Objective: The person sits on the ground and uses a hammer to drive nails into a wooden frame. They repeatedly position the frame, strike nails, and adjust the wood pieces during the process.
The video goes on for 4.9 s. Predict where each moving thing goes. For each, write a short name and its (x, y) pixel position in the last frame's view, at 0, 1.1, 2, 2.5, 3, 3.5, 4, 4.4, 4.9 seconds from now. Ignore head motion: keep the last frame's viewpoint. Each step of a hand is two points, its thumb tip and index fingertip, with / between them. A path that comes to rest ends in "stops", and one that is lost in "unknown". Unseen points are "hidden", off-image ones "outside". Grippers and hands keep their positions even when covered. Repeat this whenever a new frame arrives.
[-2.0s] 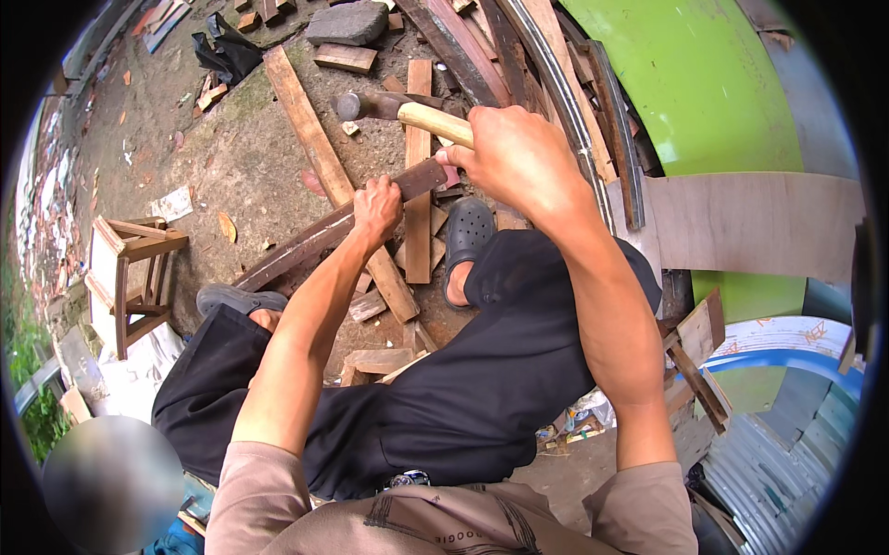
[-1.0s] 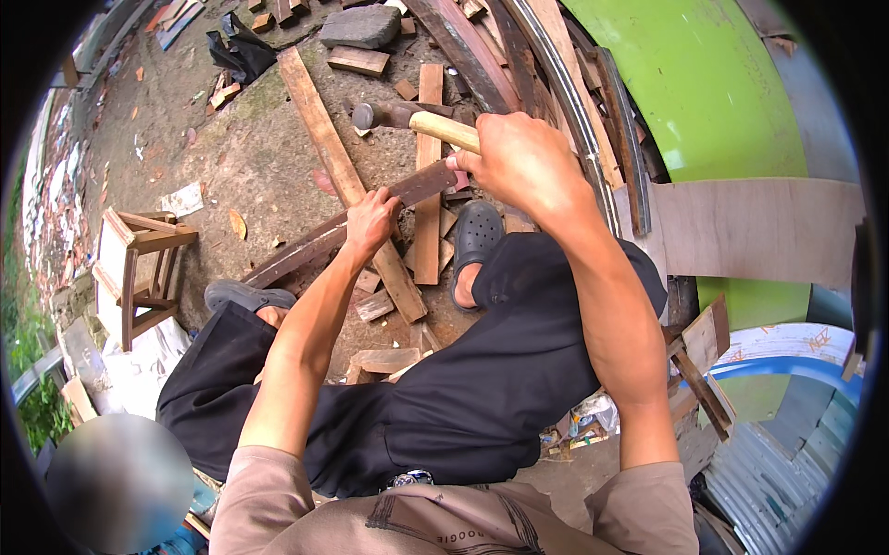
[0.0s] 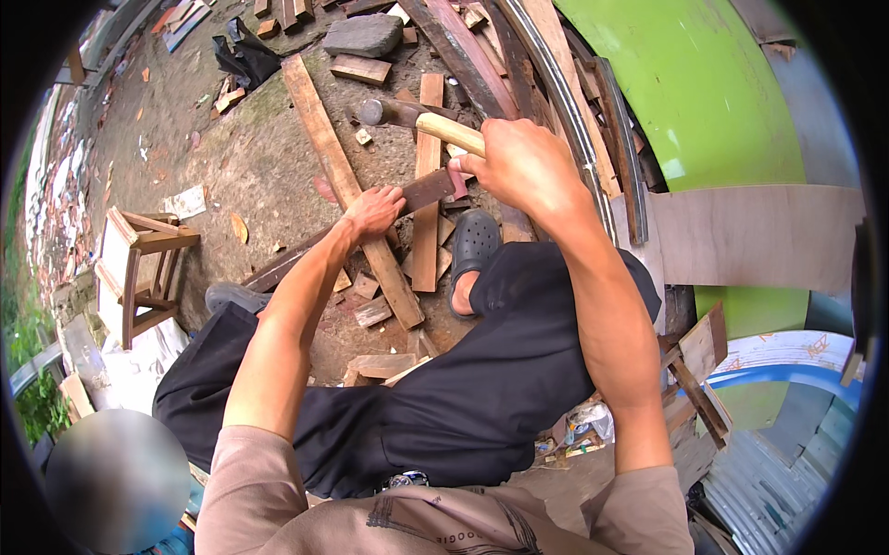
claw hammer with wooden handle: (436, 126) (418, 215) (412, 199) (414, 199) (409, 195) (409, 202) (398, 210) (388, 211) (371, 241)
left hand: (393, 213)/(393, 206) (357, 261)/(335, 222) (368, 265)/(342, 218) (364, 259)/(341, 218) (357, 254)/(339, 217) (352, 234)/(333, 217) (375, 196)/(364, 206) (368, 205)/(366, 216) (338, 222)/(343, 224)
right hand: (460, 164)/(496, 155) (422, 240)/(442, 234) (425, 221)/(450, 230) (439, 213)/(451, 205) (441, 205)/(445, 196) (444, 201)/(447, 195) (409, 207)/(454, 212) (389, 216)/(423, 203) (384, 255)/(399, 241)

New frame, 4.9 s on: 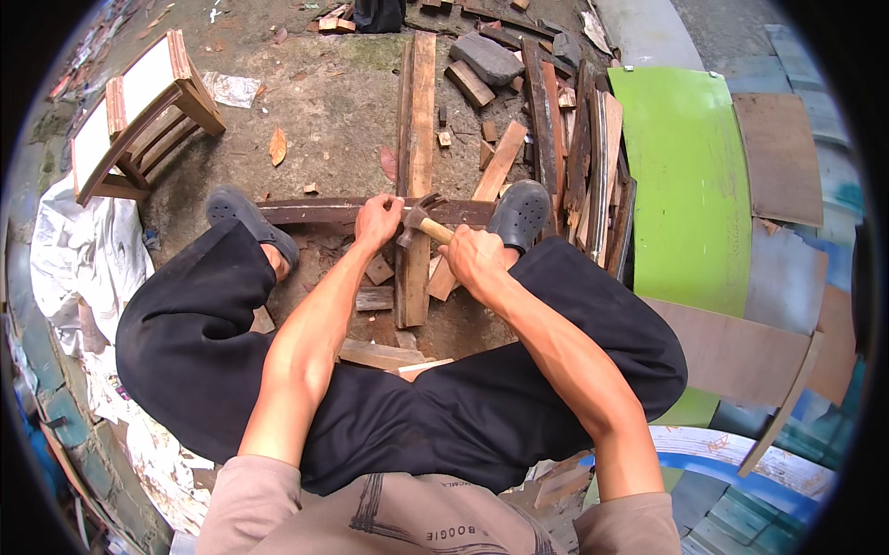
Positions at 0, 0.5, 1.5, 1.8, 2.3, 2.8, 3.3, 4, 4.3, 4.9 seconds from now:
claw hammer with wooden handle: (435, 230) (496, 263) (457, 322) (450, 329) (476, 311) (473, 324) stops
left hand: (399, 198)/(396, 202) (448, 197)/(458, 210) (470, 270)/(457, 254) (419, 246)/(402, 228) (434, 245)/(431, 197) (445, 269)/(465, 239) (458, 254)/(462, 224) (421, 230)/(424, 191) (367, 251)/(371, 205) (422, 265)/(416, 215)
right hand: (442, 249)/(460, 243) (521, 285)/(544, 274) (479, 329)/(480, 326) (471, 338)/(469, 336) (494, 330)/(490, 329) (492, 338)/(489, 340) (489, 338)/(486, 337) (495, 335)/(494, 339) (485, 340)/(499, 327) (496, 328)/(498, 330)

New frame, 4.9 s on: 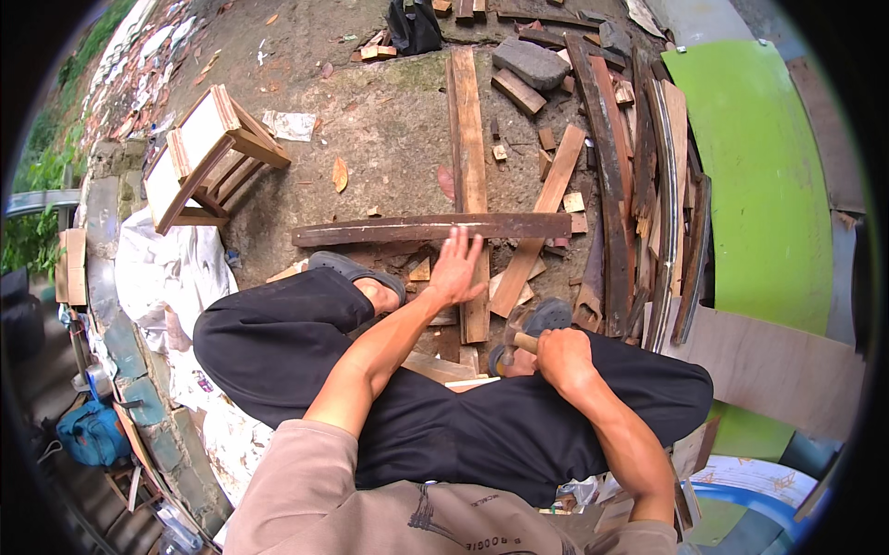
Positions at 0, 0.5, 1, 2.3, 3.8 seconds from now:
claw hammer with wooden handle: (525, 341) (528, 334) (531, 330) (523, 307) (554, 268)
dark brown wooden beam: (432, 226) (432, 226) (436, 228) (430, 184) (424, 241)
left hand: (483, 282)/(475, 233) (394, 249)/(378, 215) (398, 242)/(391, 211) (411, 189)/(389, 205) (444, 241)/(436, 264)
right hand: (545, 350)/(549, 351) (535, 358)/(556, 342) (537, 354)/(559, 337) (533, 333)/(552, 316) (562, 296)/(590, 292)

